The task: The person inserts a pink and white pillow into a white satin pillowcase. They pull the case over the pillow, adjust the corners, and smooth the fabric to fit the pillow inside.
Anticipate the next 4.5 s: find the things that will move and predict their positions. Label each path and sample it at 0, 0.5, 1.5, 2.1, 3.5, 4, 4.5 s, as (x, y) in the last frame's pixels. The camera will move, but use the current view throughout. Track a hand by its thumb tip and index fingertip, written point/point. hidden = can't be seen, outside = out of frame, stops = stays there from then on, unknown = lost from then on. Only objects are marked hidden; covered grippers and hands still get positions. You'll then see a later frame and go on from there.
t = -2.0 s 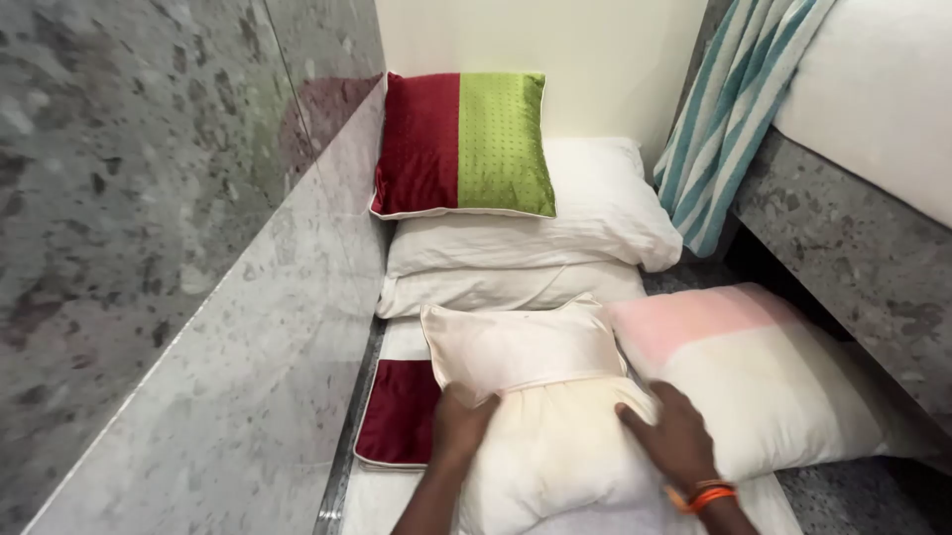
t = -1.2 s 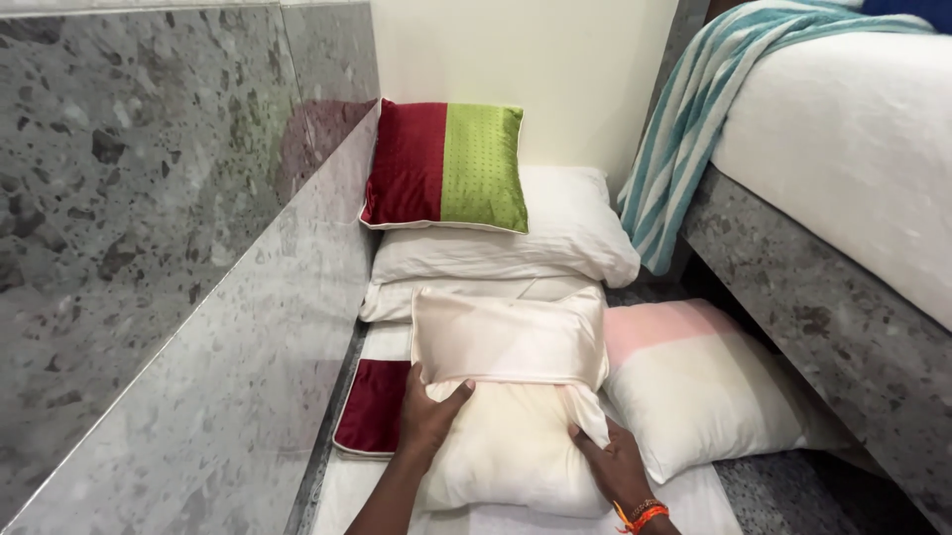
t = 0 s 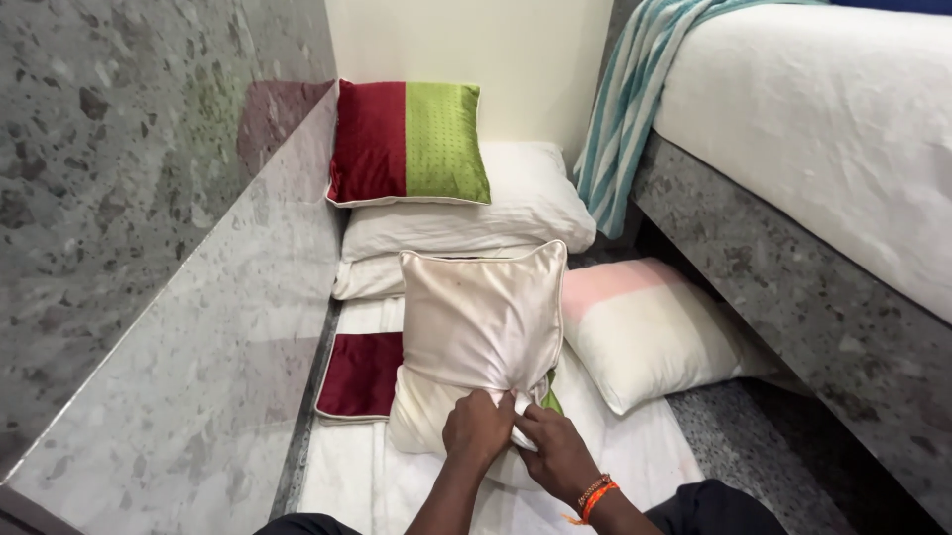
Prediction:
pink and white pillow: (443, 401) (460, 403) (465, 394) (499, 384) (531, 376) (534, 381) (499, 398)
white satin pillowcase: (482, 315) (469, 314) (477, 313) (509, 309) (483, 312) (478, 317) (469, 318)
left hand: (513, 393)/(493, 413) (499, 379)/(490, 403) (515, 379)/(504, 405) (482, 375)/(465, 373) (448, 348)/(448, 355) (436, 347)/(431, 353) (424, 365)/(412, 361)
right hand: (522, 448)/(509, 425) (539, 364)/(556, 338) (551, 317)/(556, 318) (550, 404)/(567, 381) (486, 406)/(497, 390) (481, 414)/(490, 397) (516, 386)/(539, 364)

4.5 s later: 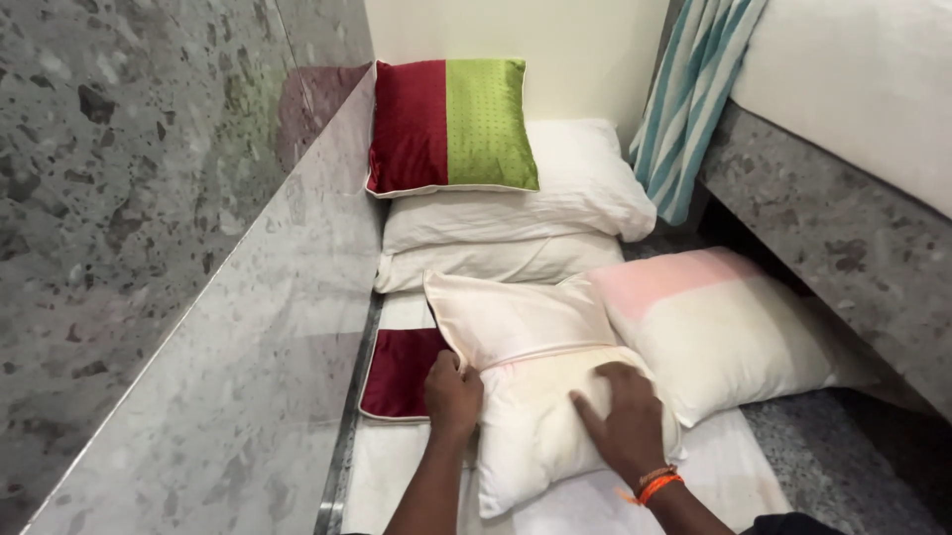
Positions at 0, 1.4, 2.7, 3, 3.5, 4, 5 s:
pink and white pillow: (553, 409) (521, 398) (507, 394) (505, 395) (507, 396) (531, 418) (565, 383)
white satin pillowcase: (518, 318) (547, 310) (528, 302) (525, 301) (540, 304) (546, 314) (511, 307)
left hand: (471, 368)/(458, 363) (580, 391)/(564, 402) (575, 387)/(567, 403) (570, 385)/(564, 403) (577, 388)/(571, 401) (454, 362)/(419, 325) (481, 349)/(475, 352)
right hand: (574, 396)/(599, 372) (577, 432)/(580, 424) (623, 314)/(616, 317) (617, 340)/(627, 325) (587, 417)/(603, 381) (616, 398)/(615, 362) (512, 406)/(527, 400)

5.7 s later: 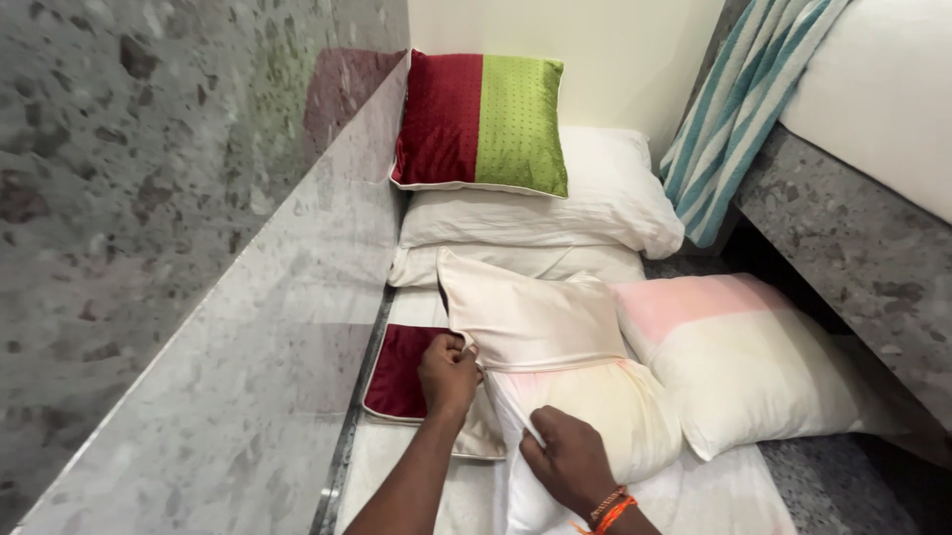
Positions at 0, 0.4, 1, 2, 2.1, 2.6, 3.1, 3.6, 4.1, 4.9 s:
pink and white pillow: (573, 409) (564, 408) (531, 411) (507, 429) (508, 430) (513, 430) (529, 422) (553, 409) (618, 410) (615, 410)
white satin pillowcase: (533, 315) (520, 313) (527, 317) (525, 325) (523, 325) (528, 325) (544, 323) (555, 308) (556, 317) (550, 314)
left hand: (477, 346)/(470, 349) (464, 347)/(459, 346) (518, 380)/(461, 354) (562, 407)/(550, 419) (563, 407)/(551, 419) (574, 411)/(559, 426) (539, 365)/(536, 388) (513, 351)/(481, 357) (528, 382)/(523, 400) (485, 352)/(492, 379)
right hand: (525, 434)/(542, 437) (616, 398)/(669, 365) (570, 432)/(582, 403) (601, 378)/(605, 391) (607, 370)/(608, 378) (618, 356)/(614, 358) (561, 407)/(598, 396) (620, 382)/(616, 388) (509, 431)/(561, 363) (551, 428)/(548, 417)

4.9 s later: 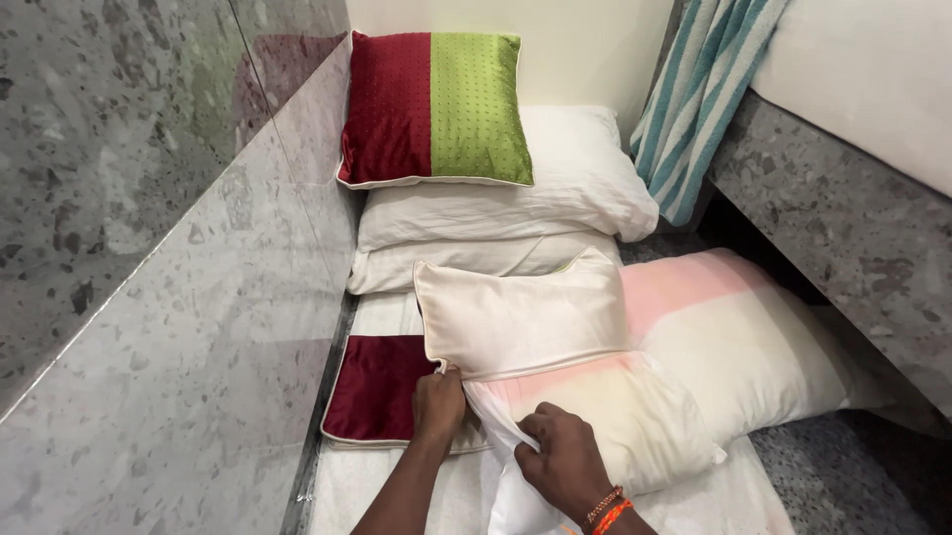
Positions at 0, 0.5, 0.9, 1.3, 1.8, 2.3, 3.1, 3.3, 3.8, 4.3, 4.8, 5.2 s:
pink and white pillow: (592, 421) (568, 424) (549, 424) (539, 427) (499, 443) (516, 449) (525, 450) (527, 449) (530, 431) (539, 440) (537, 427) (542, 423)
white satin pillowcase: (521, 317) (521, 309) (544, 297) (525, 305) (496, 311) (502, 315) (511, 321) (510, 320) (532, 311) (535, 320) (526, 311) (522, 309)
left hand: (454, 364)/(464, 392) (498, 384)/(476, 378) (481, 373)/(475, 350) (492, 366)/(444, 355) (580, 373)/(523, 393) (558, 390)/(531, 396) (567, 392)/(544, 416) (566, 390)/(546, 416) (499, 373)/(482, 385) (470, 414)/(443, 390) (466, 364)/(449, 369) (467, 375)/(458, 380)
right hand: (524, 446)/(522, 434) (632, 377)/(661, 360) (616, 415)/(616, 403) (614, 405)/(610, 387) (557, 412)/(560, 392) (588, 388)/(594, 350) (608, 339)/(607, 348) (603, 343)/(603, 348) (573, 402)/(593, 387) (623, 373)/(632, 393) (603, 367)/(620, 384) (593, 344)/(612, 328)

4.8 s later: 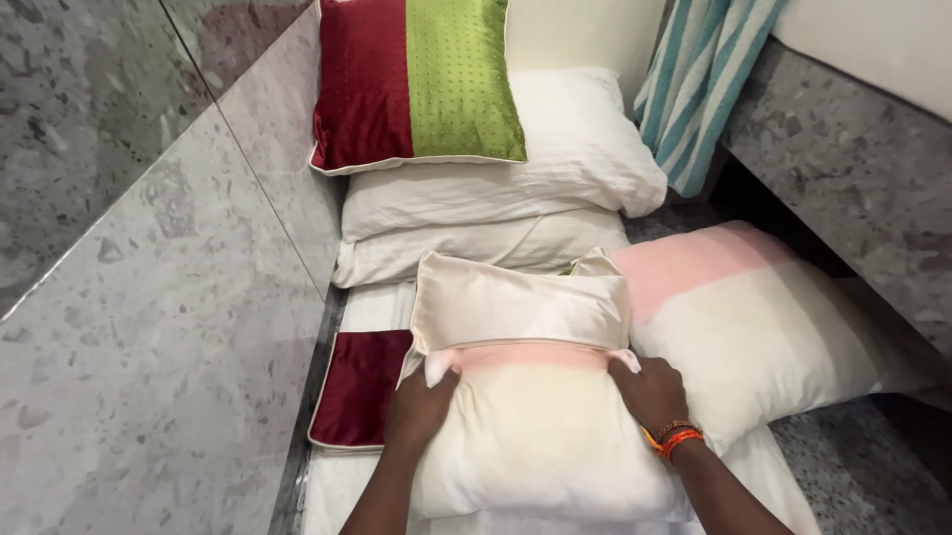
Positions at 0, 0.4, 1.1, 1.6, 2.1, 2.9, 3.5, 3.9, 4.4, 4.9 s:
pink and white pillow: (538, 428) (542, 427) (604, 431) (604, 428) (580, 435) (528, 428) (522, 440) (519, 445) (527, 440) (540, 434)
white satin pillowcase: (521, 305) (515, 304) (522, 325) (521, 320) (519, 313) (483, 301) (473, 311) (486, 315) (508, 315) (494, 309)
left hand: (458, 368)/(442, 372) (460, 379)/(452, 384) (464, 387)/(456, 419) (439, 352)/(439, 374) (432, 335)/(446, 352) (553, 357)/(499, 347) (530, 350)/(524, 382) (545, 359)/(536, 386) (564, 364)/(548, 391) (531, 360)/(521, 370)
right hand: (607, 359)/(627, 376) (594, 340)/(614, 321) (505, 430)/(518, 410) (515, 423)/(514, 403) (517, 419)/(527, 411) (562, 362)/(553, 344) (577, 384)/(551, 357) (582, 333)/(581, 340) (616, 325)/(611, 324) (567, 352)/(609, 333)

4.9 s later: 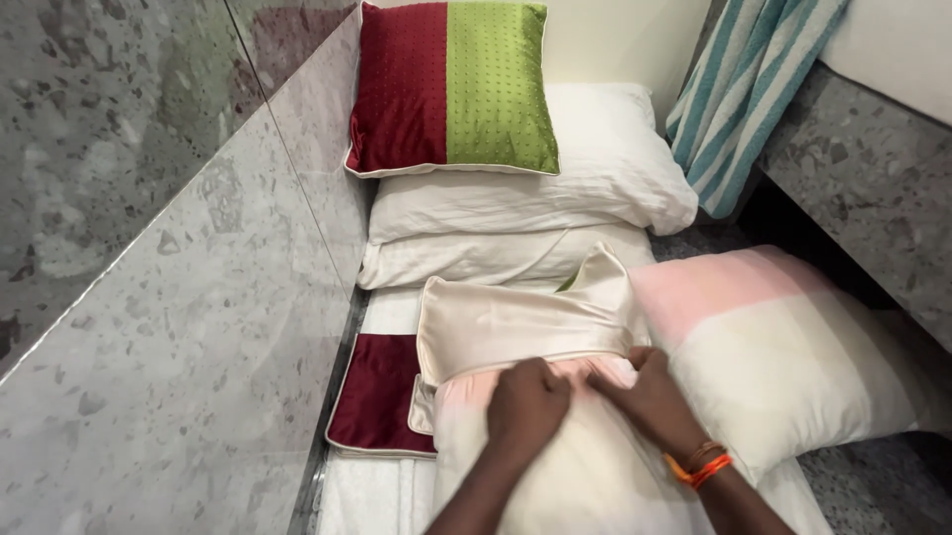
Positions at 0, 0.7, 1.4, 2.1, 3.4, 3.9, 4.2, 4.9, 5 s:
pink and white pillow: (565, 453) (570, 446) (589, 472) (589, 484) (572, 477) (576, 484) (584, 487) (546, 460) (546, 462)
white satin pillowcase: (524, 320) (550, 309) (603, 329) (605, 344) (609, 331) (585, 336) (583, 340) (581, 316) (560, 318)
left hand: (561, 377)/(550, 386) (510, 372)/(462, 361) (527, 435)/(448, 362) (512, 439)/(449, 373) (497, 416)/(430, 360) (459, 400)/(453, 377) (474, 410)/(472, 399) (467, 351)/(394, 332) (458, 353)/(385, 346)
right hand: (598, 370)/(640, 353) (634, 371)/(629, 363) (680, 429)/(698, 387) (685, 455)/(703, 401) (688, 435)/(665, 410) (688, 427)/(681, 400) (694, 423)/(684, 400) (652, 470)/(648, 408) (643, 473)/(642, 407)

